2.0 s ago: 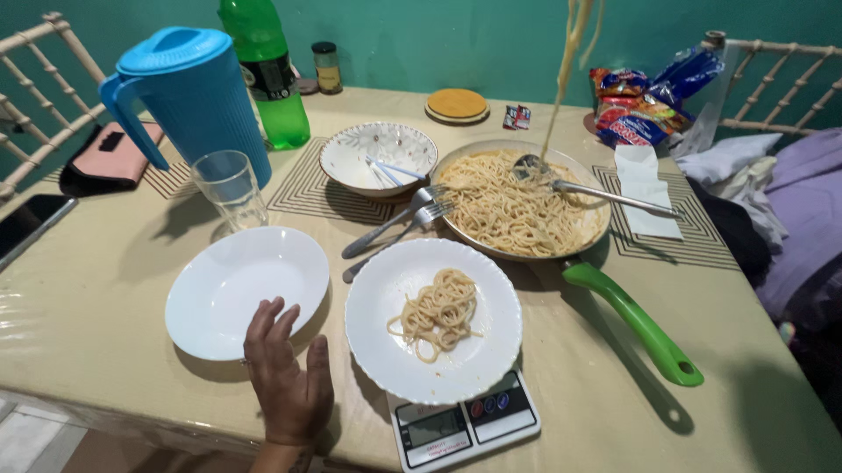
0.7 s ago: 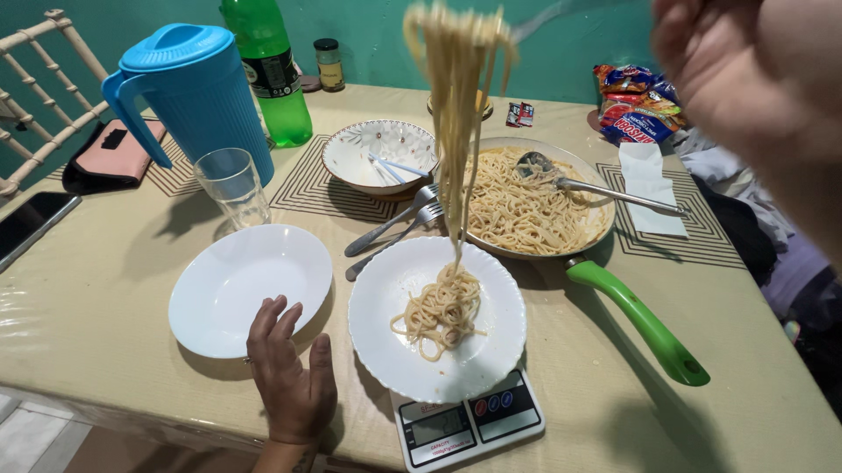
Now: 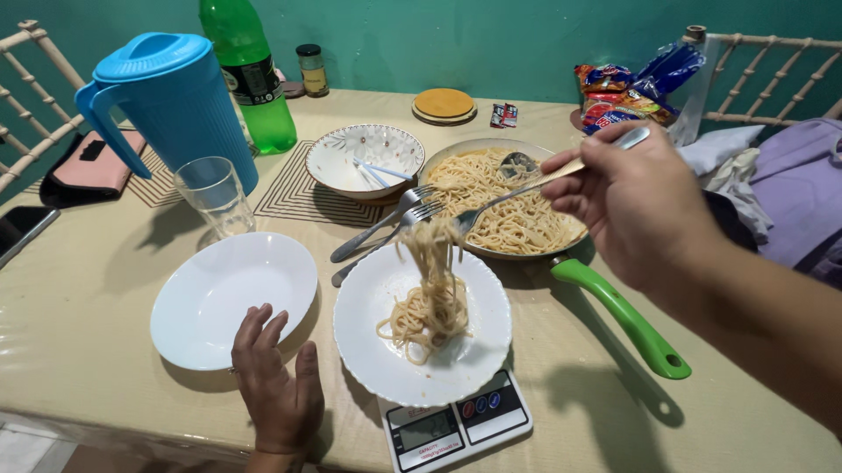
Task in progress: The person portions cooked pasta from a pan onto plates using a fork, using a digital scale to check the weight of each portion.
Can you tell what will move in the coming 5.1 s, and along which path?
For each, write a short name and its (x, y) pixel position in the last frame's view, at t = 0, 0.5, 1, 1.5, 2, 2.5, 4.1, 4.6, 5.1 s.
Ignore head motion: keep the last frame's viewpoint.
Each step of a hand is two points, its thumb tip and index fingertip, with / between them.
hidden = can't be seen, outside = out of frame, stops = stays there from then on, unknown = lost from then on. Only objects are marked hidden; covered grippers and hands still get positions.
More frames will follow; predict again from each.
metal fork: (539, 184) (510, 248) (496, 292) (491, 293) (499, 271) (492, 301) hidden (555, 294) (590, 241)
forkful of spaghetti: (435, 269) (439, 292) (451, 284) (443, 270) (442, 249) (441, 259) hidden hidden hidden
left hand: (310, 344)/(284, 317) (311, 345)/(286, 317) (313, 315)/(288, 293) (320, 245)/(295, 227) (317, 244)/(299, 230) (288, 268)/(280, 255) unknown
right hand: (595, 137)/(600, 135) (537, 232)/(543, 216) (529, 314)/(529, 298) (530, 320)/(531, 303) (532, 309)/(527, 282) (525, 339)/(526, 318) (627, 331)/(609, 326) (634, 348)/(622, 345) (658, 238)/(689, 216)

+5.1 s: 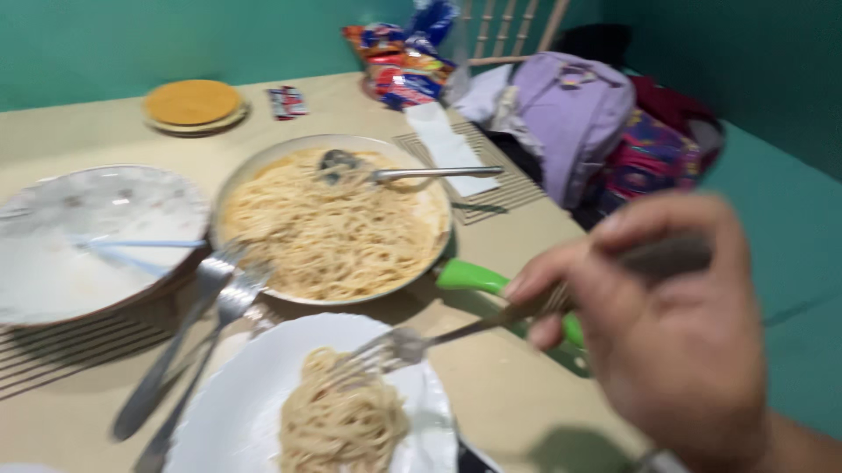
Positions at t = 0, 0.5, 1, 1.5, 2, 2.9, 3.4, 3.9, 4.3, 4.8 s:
metal fork: (507, 315) (422, 166) (398, 166) (372, 141) (368, 20) (374, 162) (377, 153) (372, 163) (373, 187) (357, 159)
forkful of spaghetti: hidden hidden hidden (311, 181) (280, 78) hidden hidden hidden hidden hidden
forkful of spaghetti: hidden hidden hidden hidden hidden hidden hidden (325, 203) (333, 223) (306, 198)
left hand: (68, 466)/(66, 428) outside outside outside outside outside outside outside outside outside
right hand: (600, 288)/(623, 244) (492, 96)/(481, 108) (415, 110)/(419, 110) (434, 128)/(419, 129) outside/(421, 1) (409, 125)/(415, 125) (399, 114)/(406, 112) (421, 128)/(407, 137) (408, 148)/(407, 151) (425, 148)/(407, 146)

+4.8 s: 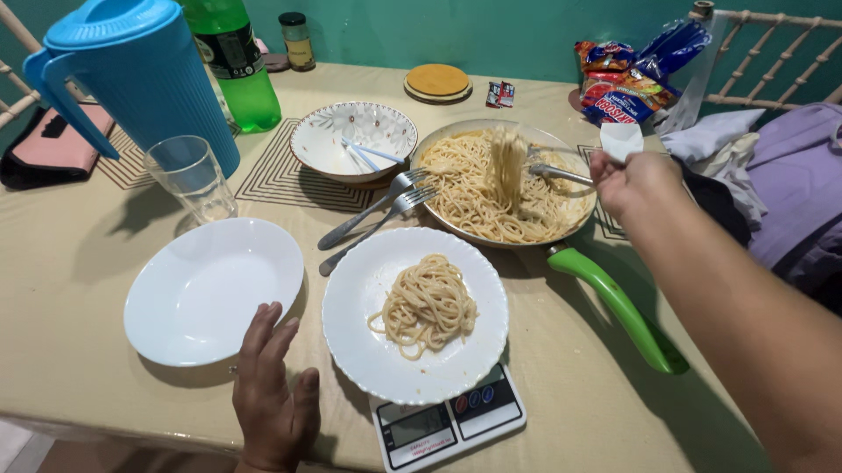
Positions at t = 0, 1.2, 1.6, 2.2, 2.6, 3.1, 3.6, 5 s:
metal fork: (563, 151) hidden hidden (543, 82) (487, 238) (467, 273) (454, 253) (489, 206)
forkful of spaghetti: (507, 168) hidden (491, 61) (420, 158) (429, 311) (421, 311) (422, 306) (434, 290)

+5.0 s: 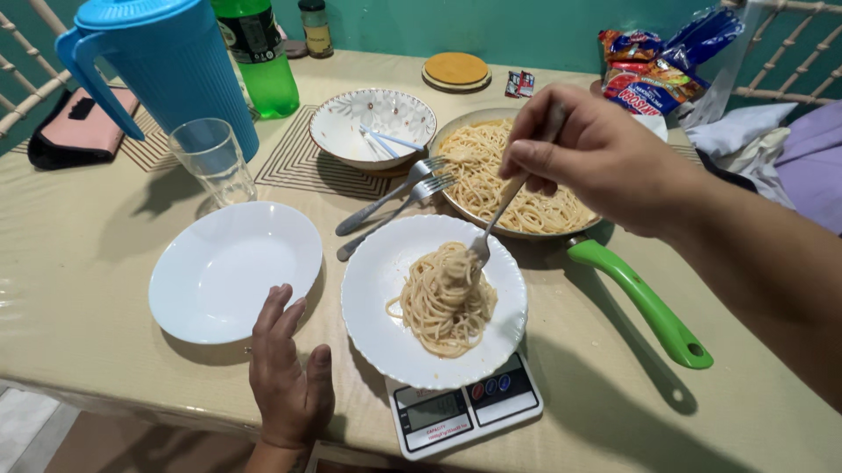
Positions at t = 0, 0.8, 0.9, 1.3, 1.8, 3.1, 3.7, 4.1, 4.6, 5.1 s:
metal fork: (510, 191) (502, 206) (506, 202) (505, 197) (507, 201) (517, 191) (503, 232) (549, 215) (500, 287) (526, 222)
right hand: (520, 147)/(521, 139) (513, 189)/(511, 163) (519, 184)/(514, 159) (538, 165)/(527, 134) (526, 160)/(523, 134) (547, 140)/(550, 119) (553, 195)/(559, 186) (594, 169)/(602, 157) (552, 269)/(545, 234) (559, 196)/(558, 173)

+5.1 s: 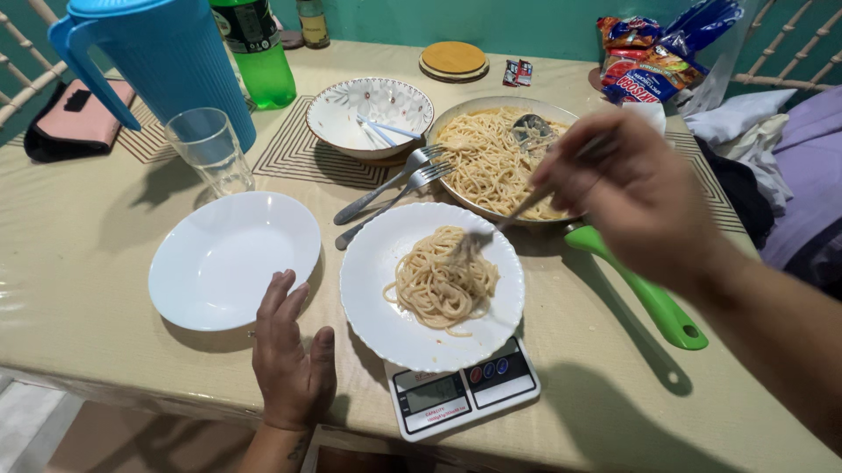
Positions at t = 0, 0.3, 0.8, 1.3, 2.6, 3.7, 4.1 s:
metal fork: (526, 206) (569, 155) (567, 139) (606, 84) (597, 133) (598, 138) (621, 85)
forkful of spaghetti: hidden hidden hidden hidden (539, 159) (539, 155) (543, 112)
right hand: (560, 179)/(560, 156) (634, 98)/(646, 77) (652, 86)/(659, 82) (694, 45)/(702, 42) (668, 125)/(667, 123) (672, 139)/(661, 139) (705, 87)/(692, 88)

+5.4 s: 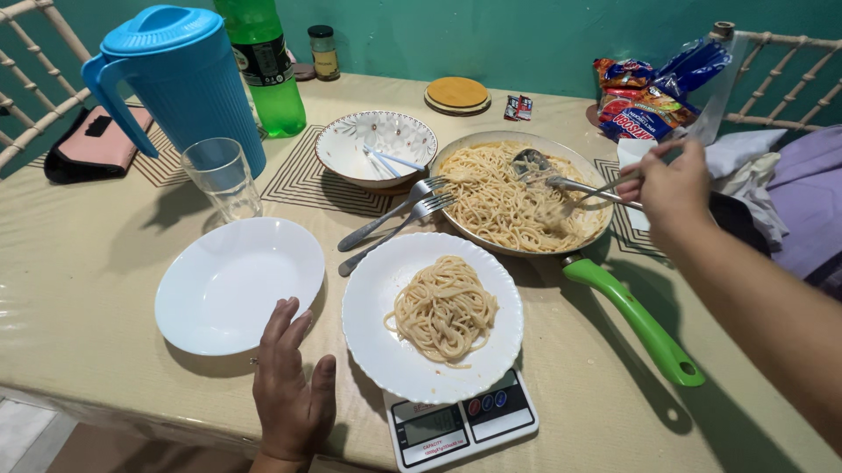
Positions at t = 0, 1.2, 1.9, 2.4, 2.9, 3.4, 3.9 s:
metal fork: (605, 188) (604, 105) hidden hidden (618, 14) (593, 103) (593, 113)
forkful of spaghetti: (550, 210) (525, 125) (523, 49) (508, 60) (490, 73) (471, 144) (471, 156)
right hand: (648, 155)/(660, 147) (688, 107)/(677, 106) (763, 3)/(745, 1) unknown

